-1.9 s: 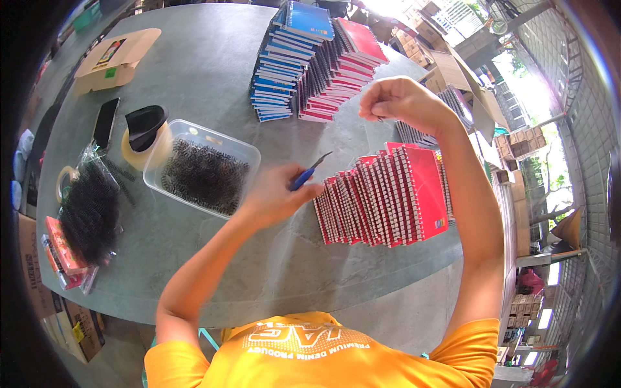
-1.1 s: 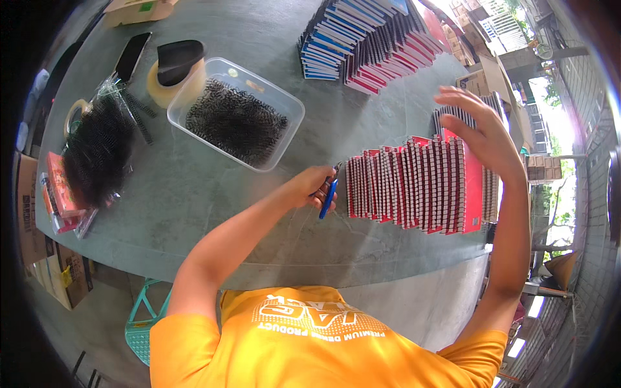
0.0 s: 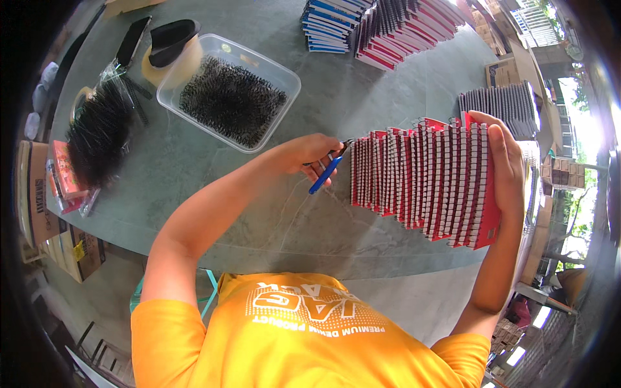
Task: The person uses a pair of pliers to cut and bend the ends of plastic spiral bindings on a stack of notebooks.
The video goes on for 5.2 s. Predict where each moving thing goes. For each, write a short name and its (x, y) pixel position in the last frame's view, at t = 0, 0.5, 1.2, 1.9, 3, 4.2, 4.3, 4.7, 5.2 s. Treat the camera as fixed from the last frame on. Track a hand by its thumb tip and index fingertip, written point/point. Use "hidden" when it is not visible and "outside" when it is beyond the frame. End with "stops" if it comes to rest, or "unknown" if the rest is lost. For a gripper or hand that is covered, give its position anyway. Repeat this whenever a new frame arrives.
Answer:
blue-handled pliers: (328, 166) (350, 157) (337, 165) (343, 169) (355, 157) (349, 164) (347, 167) (344, 174) (351, 164)
left hand: (338, 147)/(333, 162) (354, 168)/(344, 166) (344, 145)/(346, 163) (349, 145)/(351, 167) (358, 162)/(346, 166) (357, 139)/(363, 164) (354, 142)/(360, 167) (361, 150)/(358, 166) (357, 139)/(364, 165)
right hand: (495, 123)/(473, 120) (499, 125)/(474, 121) (503, 127)/(477, 120) (504, 127)/(480, 122) (504, 128)/(481, 122) (508, 130)/(483, 122) stops

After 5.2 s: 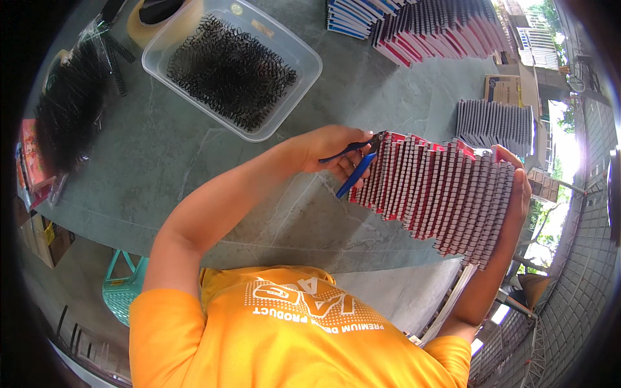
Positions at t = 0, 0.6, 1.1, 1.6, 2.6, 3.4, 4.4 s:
blue-handled pliers: (357, 160) (359, 168) (370, 154) (367, 164) (364, 162) (382, 149) (387, 143)
left hand: (367, 136)/(369, 163) (374, 149)/(364, 169) (373, 158)/(359, 157) (382, 140)/(375, 166) (385, 143)/(367, 160) (383, 149)/(365, 152) (392, 146)/(376, 149)

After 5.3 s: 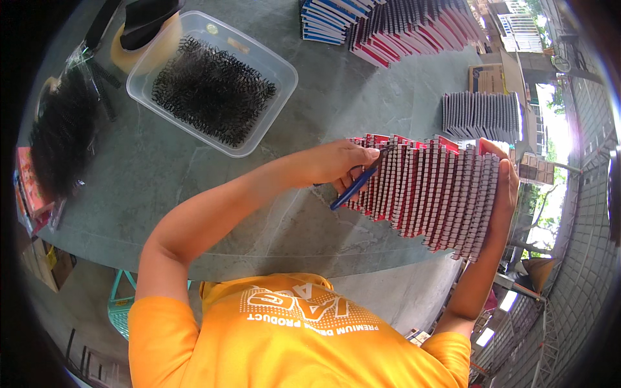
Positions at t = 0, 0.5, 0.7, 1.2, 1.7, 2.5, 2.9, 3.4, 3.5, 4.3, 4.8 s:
blue-handled pliers: (361, 175) (373, 156) (368, 170) (383, 152) (392, 160) (398, 157) (372, 174) (395, 148) (377, 165) (379, 166) (410, 155)
left hand: (375, 152)/(369, 180) (380, 160)/(361, 156) (387, 144)/(374, 176) (386, 155)/(370, 155) (393, 173)/(374, 170) (400, 165)/(376, 160) (395, 148)/(385, 181) (405, 153)/(383, 148) (403, 153)/(384, 167) (407, 148)/(387, 158) (410, 161)/(393, 161)

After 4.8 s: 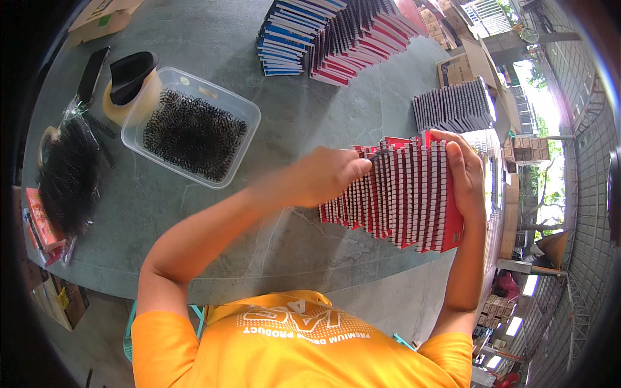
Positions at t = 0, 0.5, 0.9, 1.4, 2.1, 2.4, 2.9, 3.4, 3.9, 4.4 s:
blue-handled pliers: (369, 161) (373, 162) (360, 178) (366, 183) (365, 178) (374, 152) (386, 159) (378, 173) (395, 151) (403, 148)
left hand: (367, 166)/(357, 170) (375, 171)/(360, 166) (375, 147)/(374, 181) (376, 150)/(384, 191) (382, 144)/(381, 179) (379, 157)/(362, 157) (393, 166)/(368, 164) (393, 139)/(391, 183) (397, 156)/(373, 150) (401, 151)/(383, 162)
right hand: (451, 142)/(435, 137) (446, 142)/(432, 134) (436, 147)/(427, 124) (446, 129)/(419, 139) (441, 126)/(418, 139) (439, 129)/(418, 137) (437, 133)/(418, 133) (439, 134)/(424, 134) (440, 128)/(424, 132) (436, 127)/(421, 133)

